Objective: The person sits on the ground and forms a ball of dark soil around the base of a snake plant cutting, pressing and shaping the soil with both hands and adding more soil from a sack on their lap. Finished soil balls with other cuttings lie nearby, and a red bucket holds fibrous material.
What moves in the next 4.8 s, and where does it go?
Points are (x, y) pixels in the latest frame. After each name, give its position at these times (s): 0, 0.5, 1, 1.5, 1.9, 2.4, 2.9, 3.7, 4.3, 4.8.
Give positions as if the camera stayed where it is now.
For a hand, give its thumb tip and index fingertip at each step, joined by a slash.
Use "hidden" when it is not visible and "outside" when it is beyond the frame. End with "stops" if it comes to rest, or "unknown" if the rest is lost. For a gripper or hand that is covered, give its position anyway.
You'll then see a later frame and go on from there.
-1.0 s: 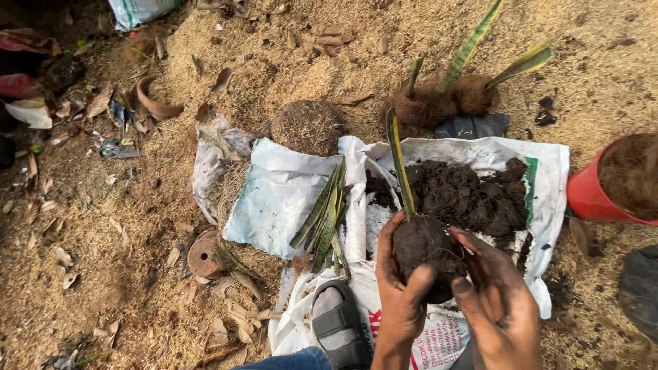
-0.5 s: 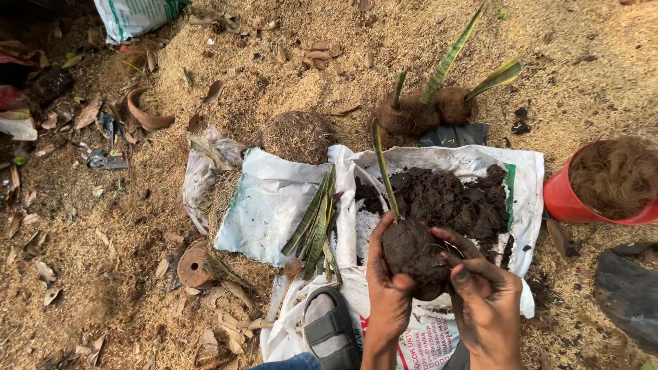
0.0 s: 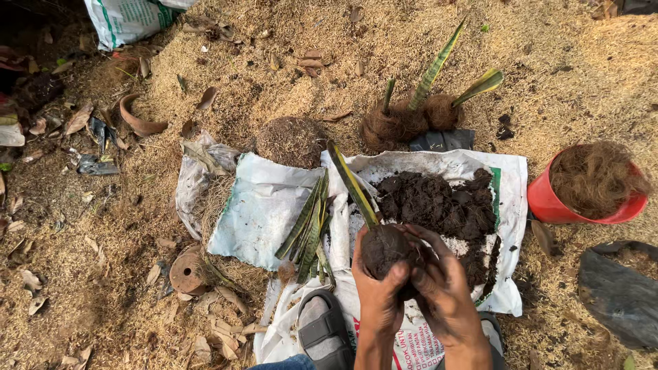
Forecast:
dark soil ball with snake plant cutting: (389, 255) (379, 250) (384, 251) (396, 260) (392, 259) (391, 256) (375, 250) (401, 272) (388, 268) (390, 279)
left hand: (399, 265)/(377, 223) (396, 256)/(379, 225) (366, 254)/(363, 220) (355, 263)/(379, 227) (365, 256)/(378, 220) (377, 261)/(368, 223) (363, 254)/(364, 226) (382, 287)/(393, 240) (383, 259)/(388, 235) (357, 256)/(372, 250)
right hand: (418, 270)/(409, 231) (408, 266)/(411, 223) (412, 270)/(412, 222) (429, 271)/(421, 218) (417, 269)/(414, 220) (423, 258)/(402, 225) (394, 259)/(393, 227) (436, 266)/(420, 215) (419, 267)/(421, 218) (431, 265)/(405, 220)

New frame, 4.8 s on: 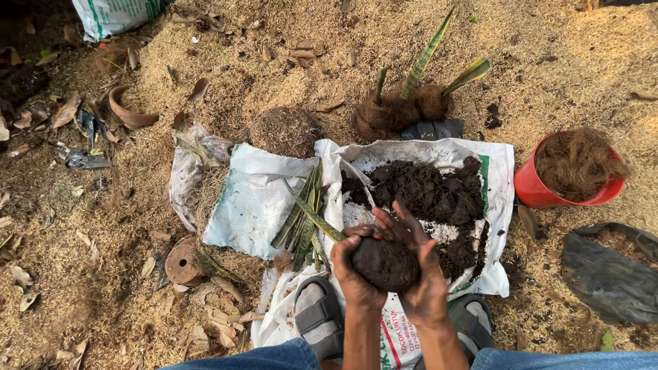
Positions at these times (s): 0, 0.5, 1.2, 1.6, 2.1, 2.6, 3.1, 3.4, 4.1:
dark soil ball with snake plant cutting: (383, 262) (377, 259) (379, 261) (379, 264) (395, 268) (393, 275) (393, 264) (416, 267) (357, 245)
left hand: (352, 241)/(366, 235) (352, 237)/(373, 221) (374, 247)/(368, 233) (375, 246)/(373, 231) (399, 256)/(399, 235) (374, 258)/(405, 248) (373, 250)/(389, 230) (402, 239)/(408, 233) (321, 230)/(348, 224)
right hand: (423, 246)/(397, 205) (407, 247)/(416, 202) (405, 243)/(416, 205) (407, 247)/(420, 205) (465, 248)/(435, 225) (466, 262)/(432, 247) (455, 248)/(422, 221) (492, 259)/(459, 225) (361, 258)/(360, 227)

